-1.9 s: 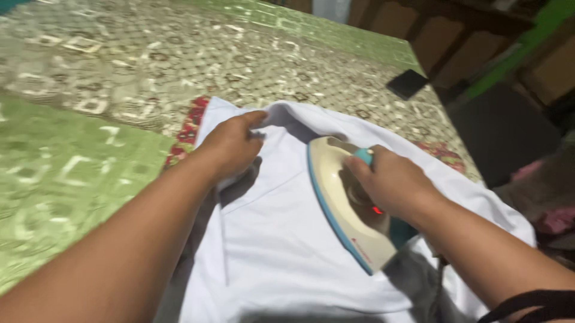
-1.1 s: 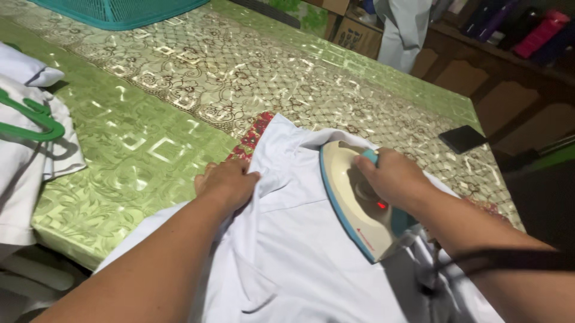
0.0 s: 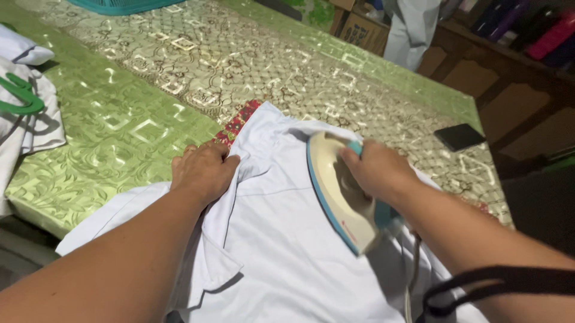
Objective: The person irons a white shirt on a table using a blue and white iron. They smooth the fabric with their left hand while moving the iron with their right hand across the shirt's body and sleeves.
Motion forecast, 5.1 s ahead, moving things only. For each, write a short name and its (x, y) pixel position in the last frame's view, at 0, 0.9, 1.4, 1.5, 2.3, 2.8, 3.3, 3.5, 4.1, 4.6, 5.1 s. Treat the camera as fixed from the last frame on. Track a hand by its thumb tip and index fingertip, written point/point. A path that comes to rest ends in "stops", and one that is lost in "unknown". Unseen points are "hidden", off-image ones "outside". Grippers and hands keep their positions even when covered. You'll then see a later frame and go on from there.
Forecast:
blue and white iron: (350, 191) (351, 209) (342, 247) (337, 228) (339, 229) (320, 225) (359, 247) (339, 258) (337, 244) (344, 259) (360, 270)
white collared shirt: (292, 229) (290, 233) (298, 244) (294, 245) (304, 259) (298, 264) (305, 258) (287, 259) (292, 251) (291, 256) (333, 259)
left hand: (237, 159)/(228, 155) (233, 157)/(225, 156) (229, 209)/(230, 173) (218, 212)/(221, 184) (169, 232)/(167, 198) (234, 212)/(234, 168) (256, 196)/(256, 159) (254, 155)/(229, 141) (263, 133)/(256, 130) (258, 142)/(249, 130) (334, 177)/(339, 185)
right hand: (344, 151)/(364, 162) (349, 170)/(368, 189) (338, 204)/(358, 203) (334, 189)/(354, 191) (321, 215)/(330, 195) (307, 221)/(312, 195) (346, 223)/(359, 202) (329, 227)/(347, 222) (333, 203)/(353, 204) (344, 219)/(363, 220) (416, 253)/(412, 243)

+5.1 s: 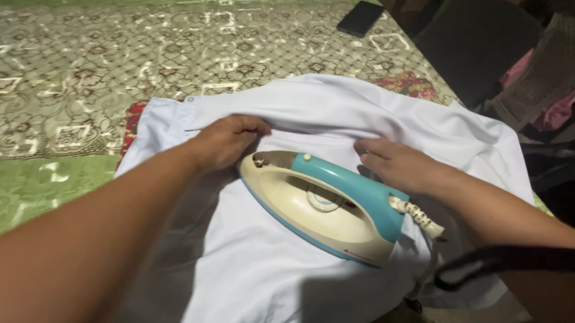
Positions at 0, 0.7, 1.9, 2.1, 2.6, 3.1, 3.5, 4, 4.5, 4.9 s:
blue and white iron: (325, 205) (325, 205) (303, 203) (282, 171) (301, 202) (284, 215) (255, 195) (258, 165) (300, 152) (295, 161)
white collared shirt: (305, 202) (312, 193) (264, 214) stops
left hand: (255, 135)/(266, 139) (270, 126)/(277, 129) (199, 211)/(198, 177) (199, 209)/(198, 178) (196, 205)/(197, 182) (184, 231)/(183, 217) (180, 235)/(177, 238) (171, 239)/(169, 240) (168, 237)/(168, 237) (183, 240)/(180, 230)
right hand: (364, 157)/(358, 149) (405, 144)/(393, 118) (281, 166)/(294, 142) (255, 133)/(270, 113) (275, 172)/(289, 147) (254, 187)/(263, 155) (216, 160)/(230, 136) (228, 129)/(242, 109) (274, 112)/(293, 104) (391, 127)/(393, 133)

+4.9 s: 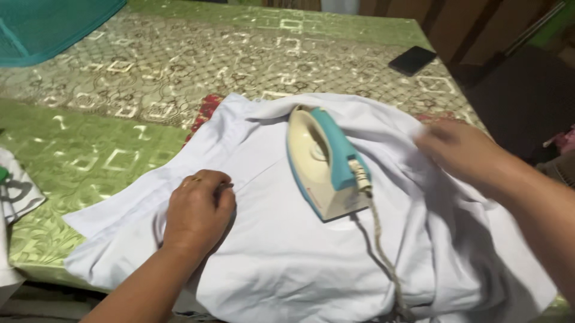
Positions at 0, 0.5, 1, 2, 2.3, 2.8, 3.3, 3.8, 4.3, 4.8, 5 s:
blue and white iron: (325, 161) (325, 161) (325, 161) (325, 161) (325, 161) (367, 163) (453, 210) (386, 182) (440, 236) (436, 175) (440, 188)
white collared shirt: (301, 211) (316, 206) (335, 209) (341, 210) (342, 207) (319, 201) (326, 191) (315, 191) (341, 187) (339, 184) (336, 179)
left hand: (229, 192)/(228, 185) (376, 226)/(372, 215) (485, 265)/(476, 262) (495, 235)/(470, 227) (434, 208)/(425, 214) (301, 128)/(304, 131) (305, 134)/(290, 115) (323, 131)/(328, 133) (359, 131)/(373, 103) (356, 135)/(360, 112) (364, 136)/(361, 113)
right hand: (418, 142)/(422, 151) (463, 222)/(474, 217) (560, 158)/(549, 148) (426, 145)/(433, 137) (390, 124)/(382, 120) (379, 143)/(369, 140) (443, 181)/(449, 186) (375, 153)/(393, 153) (440, 206)/(445, 219) (430, 143)/(457, 143) (435, 158)/(457, 162)

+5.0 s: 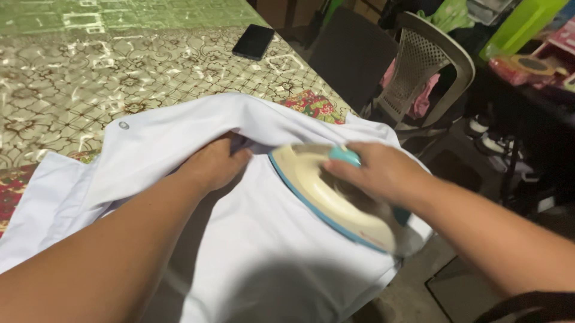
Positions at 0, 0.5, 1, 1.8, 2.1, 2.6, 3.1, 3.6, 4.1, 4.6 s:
blue and white iron: (340, 193) (318, 174) (276, 176) (320, 194) (310, 176) (290, 176) (324, 198) (322, 223) (298, 206) (291, 186)
white collared shirt: (234, 211) (233, 221) (217, 236) (215, 224) (226, 252) stops
left hand: (245, 155)/(232, 128) (224, 172)/(214, 152) (177, 196)/(151, 182) (202, 162)/(218, 132) (223, 198)/(220, 171) (186, 234)/(161, 201) (203, 272)/(167, 244) (136, 316)/(127, 273) (134, 313)/(141, 281) (128, 322)/(130, 302)
right hand: (327, 168)/(344, 159) (300, 151)/(317, 143) (258, 164)/(276, 151) (297, 167)/(323, 164) (289, 151)/(321, 143) (266, 158)/(286, 134) (294, 186)/(301, 158) (296, 218)/(302, 190) (269, 188)/(285, 168) (264, 154)/(284, 146)

